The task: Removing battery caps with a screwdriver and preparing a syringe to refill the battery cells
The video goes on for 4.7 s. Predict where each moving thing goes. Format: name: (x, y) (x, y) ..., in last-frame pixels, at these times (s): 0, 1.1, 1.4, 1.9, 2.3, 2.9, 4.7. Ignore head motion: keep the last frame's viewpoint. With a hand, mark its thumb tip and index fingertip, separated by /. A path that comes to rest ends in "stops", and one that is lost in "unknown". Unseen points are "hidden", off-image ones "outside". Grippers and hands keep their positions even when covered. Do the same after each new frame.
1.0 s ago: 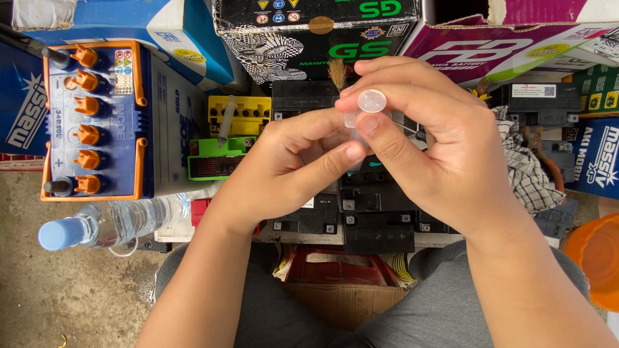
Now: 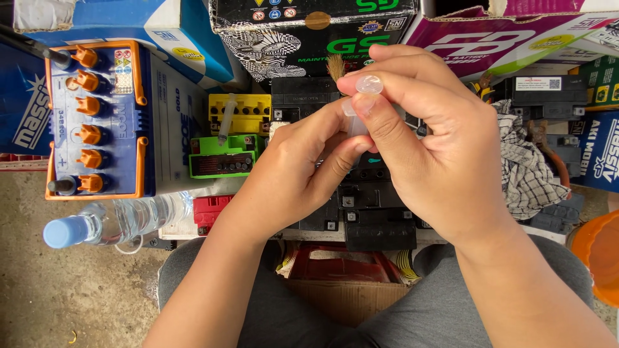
clear plastic syringe: (359, 116) (363, 118) (362, 118) (362, 117) (360, 114) (361, 114) (380, 113)
left hand: (362, 144)/(361, 136) (366, 152)/(368, 146) (366, 154)/(367, 149) (365, 155)/(367, 149) (363, 156)/(366, 153) (364, 159)/(365, 153) (377, 162)/(386, 145)
right hand: (365, 92)/(347, 80) (373, 87)/(353, 77) (374, 84)/(353, 78) (371, 78)/(351, 71) (369, 75)/(349, 74) (370, 66)/(346, 82) unknown

